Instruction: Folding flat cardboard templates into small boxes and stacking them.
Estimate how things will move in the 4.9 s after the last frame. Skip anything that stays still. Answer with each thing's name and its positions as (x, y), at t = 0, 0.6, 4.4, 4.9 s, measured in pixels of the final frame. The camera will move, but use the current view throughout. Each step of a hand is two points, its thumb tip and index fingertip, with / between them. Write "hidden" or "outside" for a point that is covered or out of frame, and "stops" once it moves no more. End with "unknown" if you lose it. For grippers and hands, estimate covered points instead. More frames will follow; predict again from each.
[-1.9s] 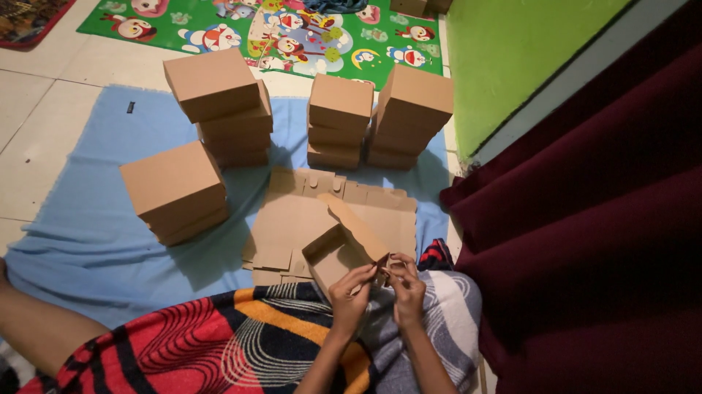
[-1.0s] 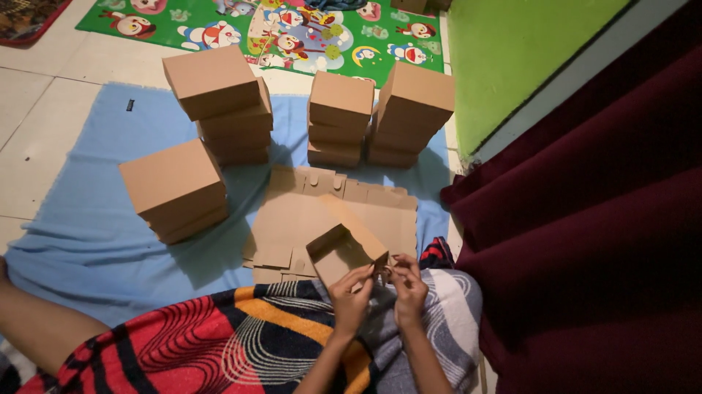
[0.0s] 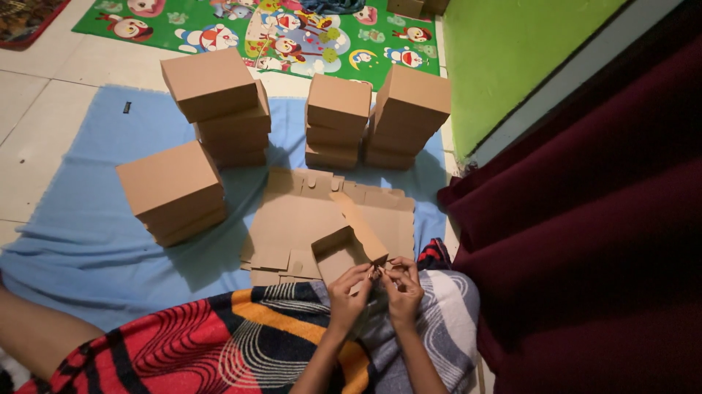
red, black and grey patterned blanket: (271, 341) (271, 341) (269, 335) (276, 312)
right hand: (381, 276)/(382, 275) (379, 276)/(380, 277) (428, 296)/(438, 277) (377, 286)/(379, 284)

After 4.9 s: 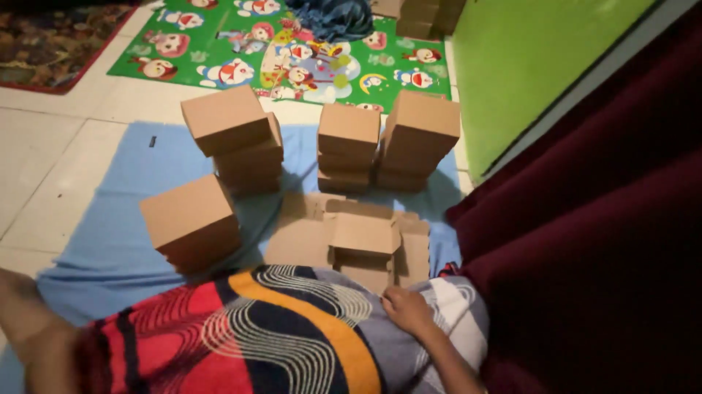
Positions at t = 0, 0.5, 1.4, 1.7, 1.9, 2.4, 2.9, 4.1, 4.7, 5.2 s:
small brown cardboard box: (363, 248) (363, 248) (363, 248) (363, 248) (344, 257) (333, 260) (336, 261) (349, 279) stops
red, black and grey patterned blanket: (285, 326) (282, 343) (290, 370) (282, 367) (282, 372) stops
left hand: (63, 269)/(38, 280) (271, 302)/(266, 286) (326, 355)/(318, 327) (332, 345)/(322, 332) (333, 350)/(326, 341) (301, 241)/(294, 240) (303, 239)/(291, 233) (336, 279)/(338, 277) (336, 282)/(337, 280) (346, 286)/(345, 283)
right hand: (385, 301)/(388, 299) (341, 311)/(341, 295) (389, 284)/(404, 266) (394, 260)/(402, 249) (375, 276)/(384, 257) (379, 274)/(374, 260) (376, 271)/(376, 259) (358, 281)/(357, 275) (354, 287)/(348, 277) (358, 288)/(352, 280)

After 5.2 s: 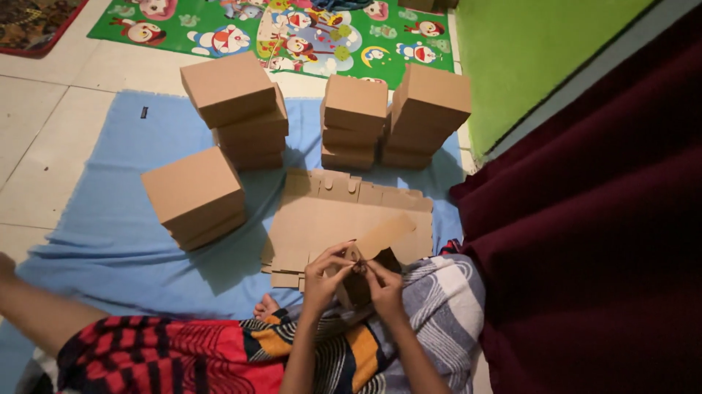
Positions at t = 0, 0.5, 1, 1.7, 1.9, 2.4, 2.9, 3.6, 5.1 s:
small brown cardboard box: (371, 260) (371, 257) (369, 260) (363, 254) (361, 251) (353, 251) (349, 254) (345, 240) (340, 243)
left hand: (355, 267)/(355, 264) (347, 256)/(347, 254) (358, 268)/(357, 267) (359, 267)/(347, 254) (351, 264)/(335, 250) (320, 252)/(313, 223) (310, 246)/(322, 220) (315, 236)/(311, 212) (314, 267)/(300, 248)
right hand: (366, 269)/(360, 261) (370, 261)/(369, 260) (368, 266)/(366, 269) (358, 280)/(365, 258) (347, 288)/(361, 256) (381, 261)/(395, 231) (366, 261)/(376, 229) (376, 250)/(384, 217) (366, 265)/(372, 243)

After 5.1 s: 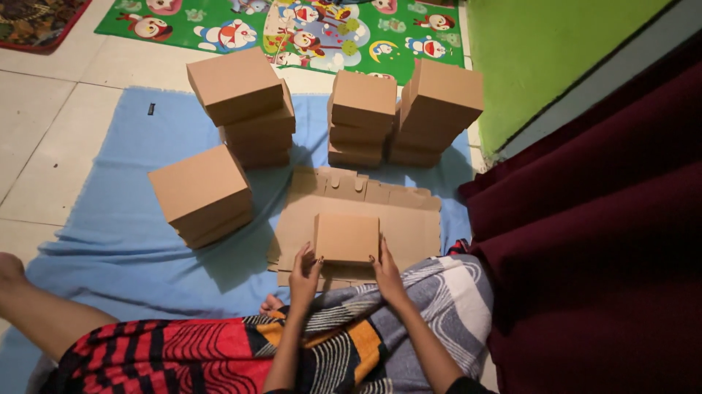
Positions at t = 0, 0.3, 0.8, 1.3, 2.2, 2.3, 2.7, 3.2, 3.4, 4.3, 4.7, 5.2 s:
small brown cardboard box: (348, 239) (346, 240) (368, 225) (357, 218) (205, 181) stops
flat cardboard box template: (358, 212) (358, 212) (358, 212) (358, 212) (355, 228) (358, 227) (358, 233) (361, 234) (360, 232) (366, 203) (331, 210) (342, 211)
left hand: (322, 262)/(308, 243) (320, 263)/(315, 249) (336, 266)/(322, 245) (331, 268)/(305, 244) (299, 253)/(292, 243) (330, 263)/(300, 255) (312, 249)/(300, 263) (304, 253)/(299, 262) (301, 262)/(297, 267) (345, 275)/(321, 260) (375, 268)/(363, 262) (379, 276)/(356, 272)
right hand: (374, 260)/(380, 238) (370, 255)/(375, 238) (400, 239)/(398, 230) (388, 243)/(389, 227) (251, 178)/(267, 158) (276, 187)/(291, 165) (398, 233)/(424, 228) (414, 229)/(437, 227) (417, 233)/(437, 225) (449, 174)/(440, 168) (398, 216)/(426, 200) (387, 242)/(389, 242)

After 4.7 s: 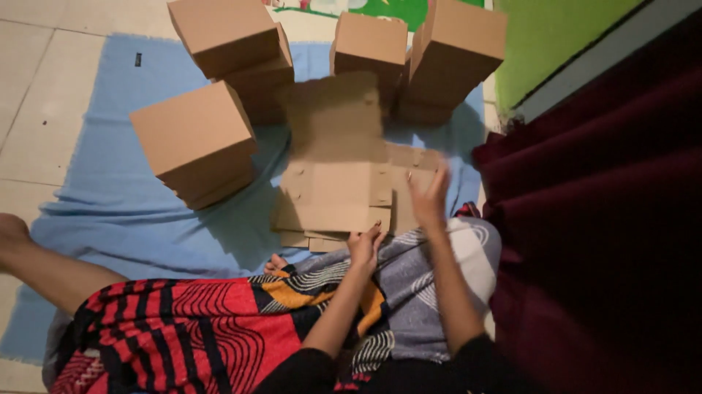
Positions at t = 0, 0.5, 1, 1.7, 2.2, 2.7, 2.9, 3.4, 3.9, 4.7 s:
flat cardboard box template: (335, 164) (347, 165) (348, 164) (347, 161) (345, 160) (345, 161) (345, 161) (346, 160) (345, 161) (357, 167)
left hand: (378, 227)/(366, 220) (382, 235)/(359, 230) (377, 233)/(376, 235) (377, 208)/(377, 208) (375, 207)/(373, 208) (370, 204)/(369, 207) (369, 205)/(369, 208) (365, 207)/(366, 213) (358, 211)/(356, 207) (322, 235)/(318, 221)
right hand: (405, 173)/(436, 156) (391, 201)/(393, 202) (386, 207)/(385, 207) (383, 210)/(383, 208) (378, 208)/(377, 205) (379, 207)/(378, 205) (380, 211)/(382, 210) (377, 212)/(380, 209) (368, 215)/(373, 221) (405, 206)/(411, 207)

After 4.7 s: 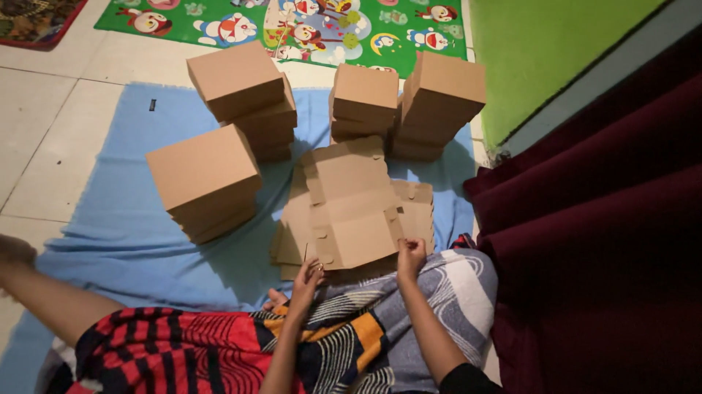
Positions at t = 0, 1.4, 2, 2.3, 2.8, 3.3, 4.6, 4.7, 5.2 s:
flat cardboard box template: (351, 204) (347, 203) (343, 202) (339, 199) stops
left hand: (321, 270)/(317, 257) (324, 267)/(323, 267) (327, 270)/(326, 267) (331, 267)/(332, 265) stops
right hand: (401, 239)/(407, 240) (348, 251)/(349, 253) (339, 260)/(340, 261) (339, 258)/(337, 254) (347, 261)/(336, 252) (343, 267)/(335, 247) (343, 263)/(337, 253) stops

